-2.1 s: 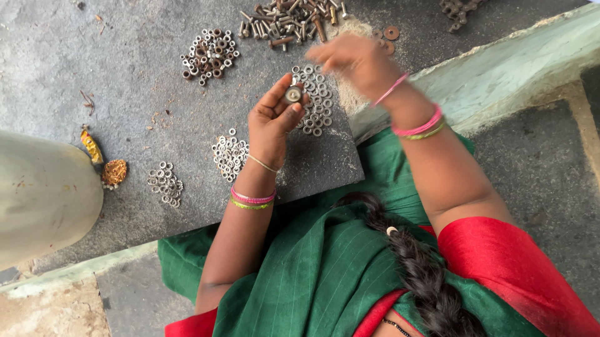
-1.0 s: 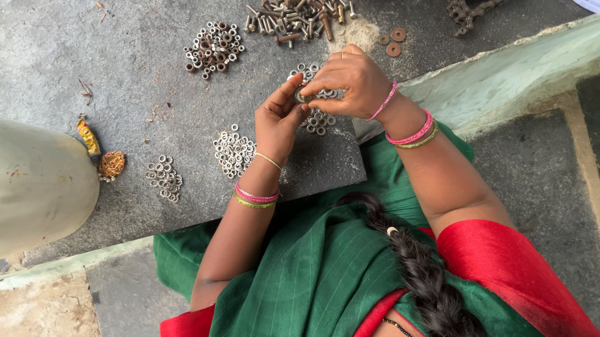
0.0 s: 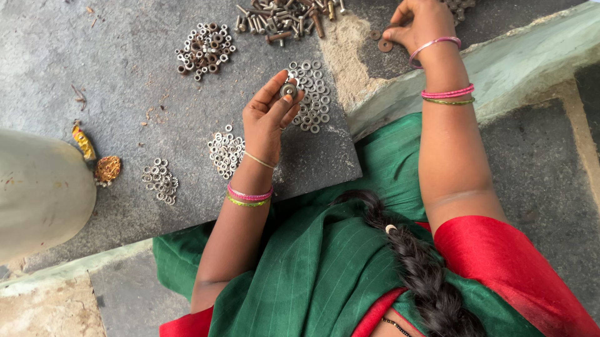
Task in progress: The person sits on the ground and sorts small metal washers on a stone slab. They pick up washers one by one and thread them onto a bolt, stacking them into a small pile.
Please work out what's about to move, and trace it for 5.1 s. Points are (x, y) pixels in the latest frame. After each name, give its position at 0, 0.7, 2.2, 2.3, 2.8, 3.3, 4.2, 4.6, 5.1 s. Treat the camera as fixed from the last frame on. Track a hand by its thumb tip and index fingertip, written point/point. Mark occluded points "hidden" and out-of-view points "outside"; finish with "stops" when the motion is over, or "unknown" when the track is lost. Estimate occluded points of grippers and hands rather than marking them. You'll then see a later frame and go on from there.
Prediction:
bolt stacked with large washers: (289, 92) (288, 96) (244, 134) (242, 137) (234, 139) (200, 138) stops
large rusty washer: (390, 30) (287, 94) hidden hidden hidden hidden hidden hidden hidden
left hand: (288, 96)/(285, 75) (291, 101)/(284, 75) (255, 141)/(239, 116) (252, 144)/(237, 118) (249, 148)/(229, 123) (212, 144)/(190, 123) (208, 141)/(185, 121) stops
right hand: (384, 28)/(392, 20) (291, 90)/(289, 84) (245, 140)/(241, 132) (242, 145)/(239, 136) (228, 148)/(223, 135) (205, 88)/(202, 79) (190, 141)/(174, 146) (188, 137)/(181, 133) (187, 139)/(180, 136)

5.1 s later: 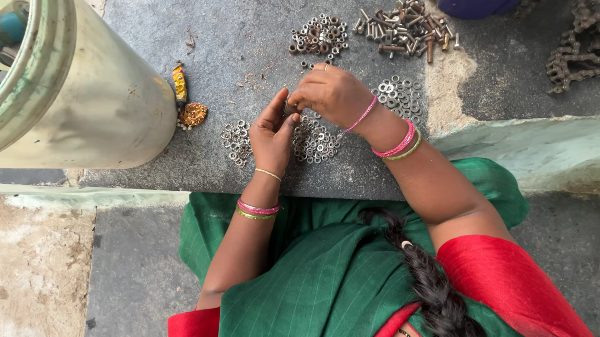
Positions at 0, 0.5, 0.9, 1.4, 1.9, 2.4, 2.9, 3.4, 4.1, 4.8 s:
right hand: (297, 106)/(295, 100) (300, 102)/(294, 100) (298, 108)/(295, 102) (297, 111)/(304, 98) (297, 108)/(298, 98) (299, 106)/(298, 99) (301, 109)/(301, 99) (304, 109)/(300, 107) (302, 111)/(299, 105) (299, 119)/(298, 111)

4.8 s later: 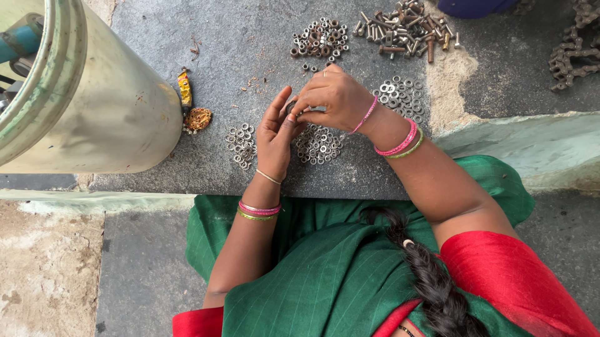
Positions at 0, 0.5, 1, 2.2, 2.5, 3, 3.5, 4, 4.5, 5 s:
bolt stacked with large washers: (292, 110) (292, 109) (294, 112) (306, 118) (308, 119) (307, 117) (310, 117) stops
small hex nut: hidden (294, 111) (294, 112) (310, 109) (312, 110) (311, 108) (315, 108) hidden hidden hidden
left hand: (293, 115)/(287, 88) (290, 111)/(289, 91) (289, 113)/(290, 94) (304, 124)/(302, 106) (307, 125)/(304, 106) (302, 124)/(300, 107) (305, 124)/(304, 106) (309, 127)/(308, 109) (307, 126)/(305, 106) (304, 123)/(304, 110)
right hand: (300, 121)/(299, 113) (297, 118)/(294, 110) (295, 118)/(298, 108) (312, 110)/(310, 105) (316, 108)/(315, 104) (318, 108)/(313, 103) (317, 105)/(313, 100) (318, 105)/(318, 105) (320, 111)/(319, 107) (315, 105)/(320, 104)

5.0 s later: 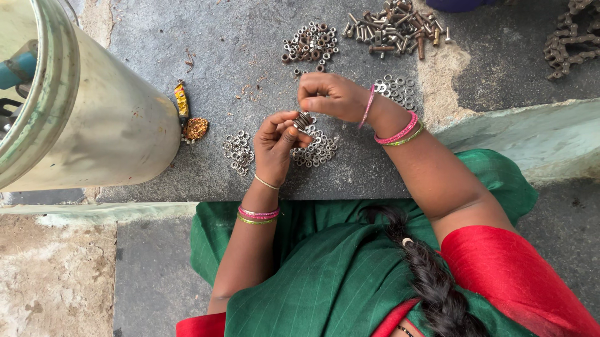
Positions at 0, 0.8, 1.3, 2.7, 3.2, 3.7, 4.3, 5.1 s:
bolt stacked with large washers: (303, 121) (299, 118) (272, 103) stops
small steel bolt: hidden hidden hidden (370, 110) (369, 112) (369, 115) (367, 113) (356, 111)
small silver washer: hidden hidden hidden hidden (388, 101) (372, 113) (371, 112) (356, 111)
left hand: (294, 127)/(294, 114) (291, 124)/(291, 113) (271, 115)/(272, 106) (368, 113)/(372, 111) (374, 126)/(379, 113) (369, 122)/(364, 95) (369, 123)/(361, 92) (363, 119)/(359, 97)
right hand: (302, 109)/(308, 108) (302, 110)/(303, 111) (352, 40)/(349, 28) (379, 115)/(377, 97) (391, 102)/(385, 92) (377, 116)/(372, 103) (374, 111)/(372, 101) (374, 100)/(374, 84)

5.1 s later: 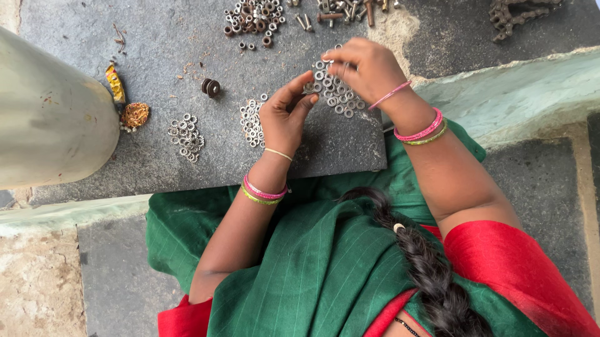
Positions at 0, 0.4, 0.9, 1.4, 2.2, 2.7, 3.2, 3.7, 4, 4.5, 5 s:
small steel bolt: (308, 88) (313, 88) (314, 91) (317, 92) (318, 94) (319, 94) (320, 96) (318, 95) (316, 88) (326, 104) (330, 96)
small silver washer: hidden hidden hidden hidden (342, 70) (323, 94) (321, 96) (318, 95) (316, 88) (326, 104) (330, 96)
left hand: (317, 97)/(310, 73) (319, 95)/(313, 76) (317, 97)/(307, 68) (321, 98)/(314, 70) (325, 102)/(318, 75) (321, 102)/(313, 68) (325, 103)/(314, 69) (323, 102)/(315, 72) (322, 93)/(313, 68) (335, 102)/(326, 79) (337, 105)/(327, 80)
right hand: (326, 75)/(324, 57) (330, 89)/(332, 77) (327, 85)/(319, 80) (340, 67)/(331, 62) (344, 72)/(344, 63) (329, 95)/(322, 90) (327, 91)/(329, 81) (334, 86)/(331, 78) (368, 92)/(365, 89) outside/(524, 321) outside/(542, 321)

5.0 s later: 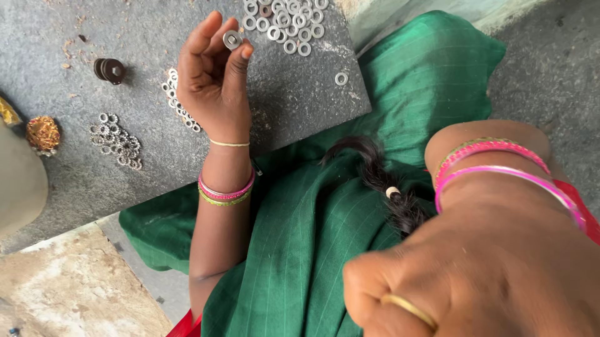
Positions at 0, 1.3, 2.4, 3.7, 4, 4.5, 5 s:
small steel bolt: (232, 39) (228, 49) (231, 47) (233, 51) (234, 47) (235, 49) (225, 48)
small silver washer: (232, 39) (228, 49) (231, 47) (233, 51) (234, 47) (235, 49) hidden
small silver washer: (341, 79) (295, 58) (310, 57) (287, 55) (288, 57) hidden hidden
left hand: (248, 48)/(215, 20) (240, 52)/(223, 36) (244, 53)/(224, 33) (244, 58)/(217, 26) (248, 57)/(231, 32) (246, 56)/(229, 31) (240, 56)/(204, 18)
right hand: outside/(531, 310) (304, 66)/(293, 48) (316, 61)/(313, 45) (271, 40)/(274, 27) (303, 58)/(299, 44) (266, 61)/(266, 47) (230, 49)/(224, 25)

